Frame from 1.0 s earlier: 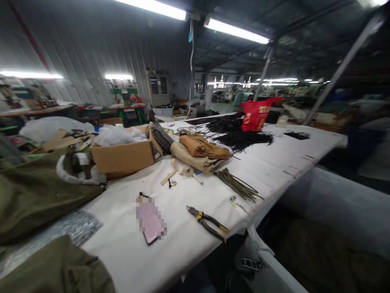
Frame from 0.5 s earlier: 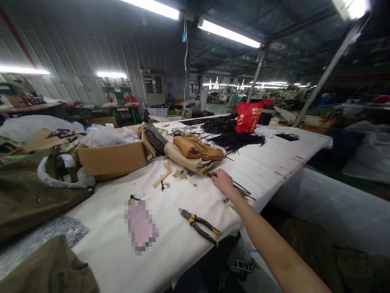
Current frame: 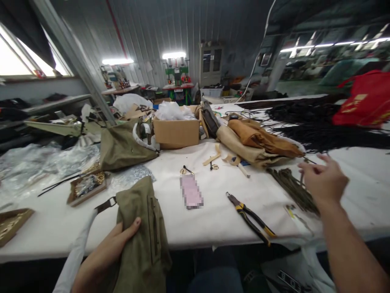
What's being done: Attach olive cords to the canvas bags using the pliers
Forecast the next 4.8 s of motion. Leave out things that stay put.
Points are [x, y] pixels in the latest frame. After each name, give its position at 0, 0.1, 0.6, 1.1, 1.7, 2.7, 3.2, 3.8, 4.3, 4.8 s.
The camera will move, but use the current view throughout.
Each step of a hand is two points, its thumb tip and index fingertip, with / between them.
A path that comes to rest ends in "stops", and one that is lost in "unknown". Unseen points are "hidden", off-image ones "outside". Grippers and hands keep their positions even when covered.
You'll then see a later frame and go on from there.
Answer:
olive cord: [308, 164] [314, 174] [219, 204] [195, 219] [183, 210] [185, 219] [157, 223] [163, 222] [163, 222] [163, 226]
black and yellow pliers: [249, 216] [249, 216] [249, 216] [249, 216] [249, 216] [249, 216] [249, 216] [249, 216] [249, 214] [179, 261]
olive canvas bag with wrapped strap: [141, 236] [143, 239] [138, 249] [139, 254] [137, 255] [140, 251] [141, 246] [147, 248] [147, 247] [146, 252]
left hand: [143, 216]/[145, 220] [146, 214]/[148, 218] [141, 218]/[146, 225] [149, 227]/[150, 221] [149, 228]/[148, 227] [149, 214]/[147, 222] [154, 229]/[156, 217] [158, 233]/[160, 215] [156, 236]/[154, 221] [158, 236]/[158, 221]
right hand: [302, 161]/[314, 156] [313, 160]/[326, 150] [212, 204]/[210, 201] [170, 220]/[170, 216] [158, 210]/[155, 207] [160, 218]/[154, 216] [152, 240]/[154, 221] [168, 224]/[161, 216] [244, 219]/[253, 211] [183, 264]/[179, 275]

